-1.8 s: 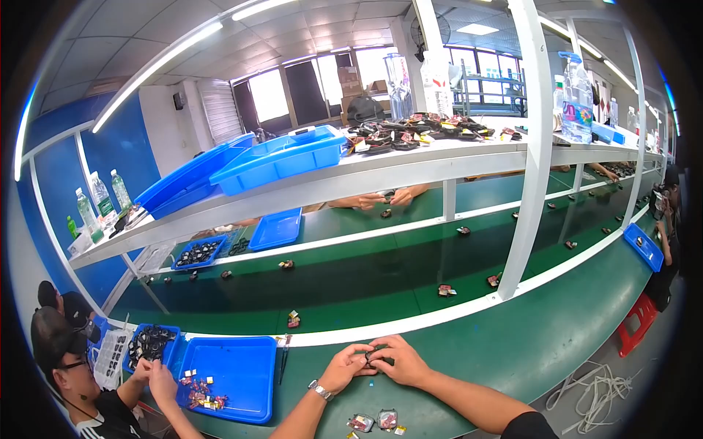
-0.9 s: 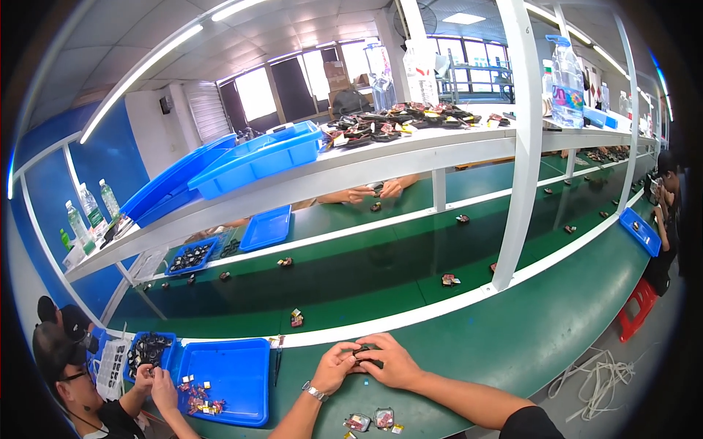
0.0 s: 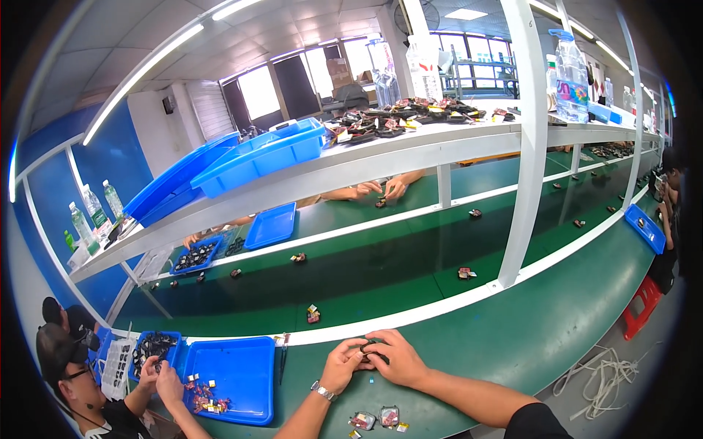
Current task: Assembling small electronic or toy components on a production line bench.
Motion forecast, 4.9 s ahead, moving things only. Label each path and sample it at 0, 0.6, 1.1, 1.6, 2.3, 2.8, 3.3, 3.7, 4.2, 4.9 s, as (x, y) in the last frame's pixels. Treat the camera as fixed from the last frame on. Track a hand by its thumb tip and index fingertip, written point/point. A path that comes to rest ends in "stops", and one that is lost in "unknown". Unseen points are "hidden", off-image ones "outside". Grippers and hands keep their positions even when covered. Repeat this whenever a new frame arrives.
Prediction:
small black electronic module with battery: (366, 351) (359, 357) (361, 357) (370, 356) (362, 355) (366, 303) (401, 294) stops
small black electronic module with battery: (313, 315) (313, 315) (313, 315) (313, 315) (313, 315) (313, 315) (334, 319) (344, 381) (345, 360) (342, 360)
left hand: (361, 352)/(365, 341) (361, 352)/(366, 341) (364, 351)/(367, 343) (366, 355)/(369, 343) (364, 351)/(366, 339) (354, 342)/(354, 330) (338, 337)/(340, 334) (358, 350)/(371, 349) (358, 349)/(362, 341) (360, 349)/(364, 339)
right hand: (371, 358)/(368, 350) (373, 355)/(371, 348) (371, 355)/(370, 349) (374, 349)/(375, 344) (369, 358)/(369, 345) (392, 296)/(392, 279) (357, 312)/(366, 292) (381, 364)/(363, 340) (374, 353)/(365, 346) (374, 352)/(368, 347)

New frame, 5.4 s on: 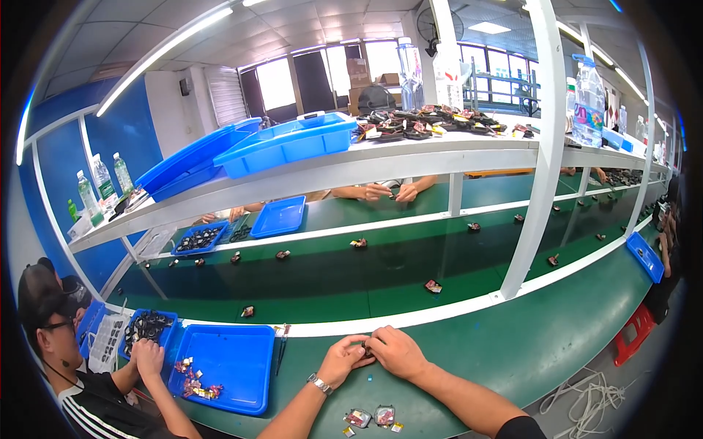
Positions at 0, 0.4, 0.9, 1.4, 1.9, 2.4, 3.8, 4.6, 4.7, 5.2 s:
small black electronic module with battery: (366, 348) (367, 350) (370, 350) (371, 347) (372, 347) (370, 346) (364, 347) (369, 349) (370, 349) (396, 303)
left hand: (362, 349)/(368, 340) (363, 349)/(368, 339) (364, 353)/(369, 341) (362, 350)/(367, 340) (361, 350)/(365, 341) (357, 350)/(364, 340) (359, 348)/(364, 338) (362, 347)/(364, 341) (364, 349)/(366, 341) (350, 339)/(350, 331)
right hand: (374, 351)/(372, 346) (375, 354)/(374, 349) (374, 358)/(372, 353) (370, 355)/(369, 349) (369, 357)/(365, 350) (369, 354)/(365, 348) (371, 351)/(370, 345) (371, 347)/(371, 338) (372, 347)/(372, 338) (394, 299)/(397, 294)

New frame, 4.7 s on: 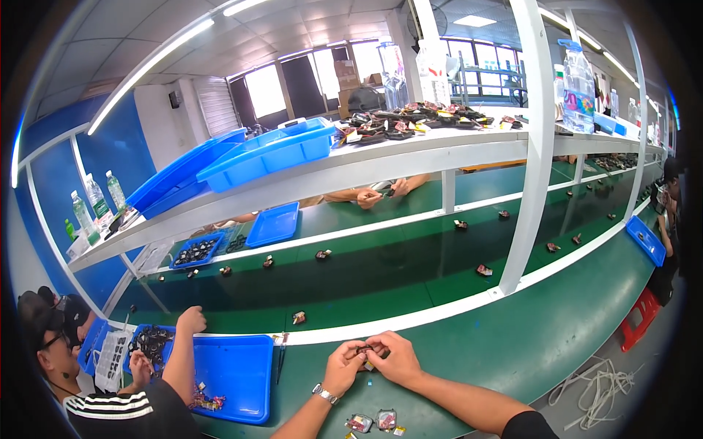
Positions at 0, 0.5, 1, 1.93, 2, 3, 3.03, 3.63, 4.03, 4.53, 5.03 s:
small black electronic module with battery: (367, 353) (393, 305) (422, 294) stops
small black electronic module with battery: (299, 317) (299, 317) (299, 317) (361, 360) (360, 357) (364, 353) stops
left hand: (362, 353)/(364, 345) (348, 344)/(347, 336) (326, 334)/(320, 333) (357, 351)/(365, 342) (357, 351)/(363, 340) (363, 361)/(366, 342) (362, 361)/(366, 342) (358, 355)/(365, 344) (357, 354)/(364, 344) stops
right hand: (370, 352)/(369, 342) (391, 301)/(394, 296) (325, 324)/(329, 308) (379, 360)/(369, 347) (377, 360)/(368, 347) (373, 356)/(370, 352) (372, 356)/(370, 352) (370, 361)/(368, 355) (367, 360)/(364, 354) stops

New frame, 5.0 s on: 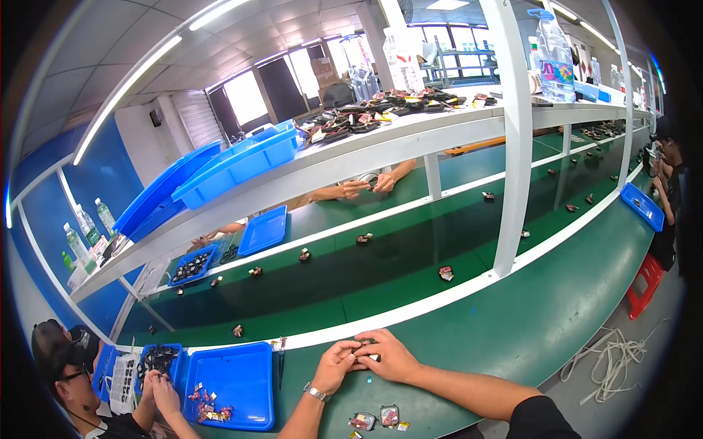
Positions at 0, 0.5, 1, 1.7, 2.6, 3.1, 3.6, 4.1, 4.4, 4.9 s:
small black electronic module with battery: (361, 351) (357, 351) (356, 351) (340, 357) stops
right hand: (362, 360)/(357, 353) (363, 358)/(357, 353) (364, 356)/(358, 351) (364, 356)/(363, 348) (367, 348)/(366, 342) (367, 350)/(365, 344) (369, 349)/(366, 343) (370, 352)/(367, 344) (367, 353)/(366, 347) (370, 344)/(370, 339)

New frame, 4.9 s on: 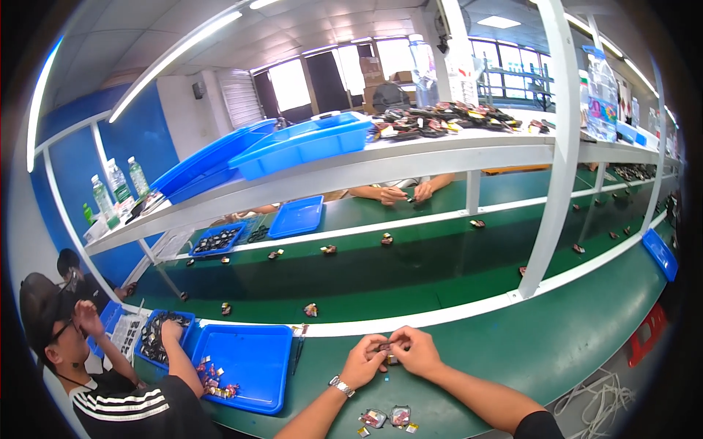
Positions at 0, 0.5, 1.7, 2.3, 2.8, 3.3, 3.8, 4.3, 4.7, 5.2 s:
small black electronic module with battery: (389, 347) hidden (451, 293) stops
small black electronic module with battery: (311, 309) (311, 309) (384, 347) stops
right hand: (394, 343)/(394, 338) (394, 286)/(397, 284) (391, 355)/(390, 345) (394, 352)/(392, 348) (393, 355)/(391, 349) (390, 354)/(388, 351) (390, 354)/(388, 350) (386, 354)/(383, 348) (383, 354)/(380, 347) (381, 355)/(377, 347)

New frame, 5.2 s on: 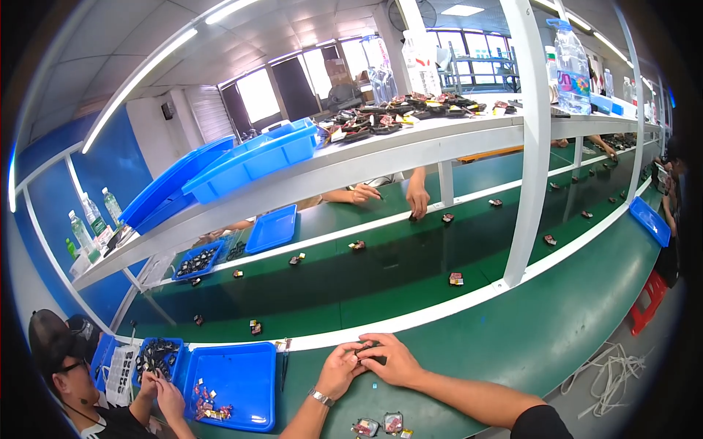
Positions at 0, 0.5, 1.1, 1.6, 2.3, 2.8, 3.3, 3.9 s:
small black electronic module with battery: (362, 353) (360, 354) (361, 354) (362, 353) (368, 355) (393, 297) (410, 293) (410, 293)
small black electronic module with battery: (255, 326) (255, 326) (255, 326) (255, 326) (255, 326) (255, 326) (246, 331) (327, 388)
left hand: (357, 356)/(359, 346) (355, 355)/(359, 345) (357, 355)/(361, 344) (359, 354)/(363, 344) (362, 357)/(364, 345) (360, 351)/(361, 347) (377, 360)/(372, 350) (355, 348)/(369, 350)
right hand: (365, 362)/(360, 355) (367, 360)/(360, 354) (369, 355)/(367, 350) (367, 355)/(368, 349) (369, 353)/(368, 345) (387, 294)/(394, 286) (286, 326)/(303, 310) (378, 365)/(371, 347)

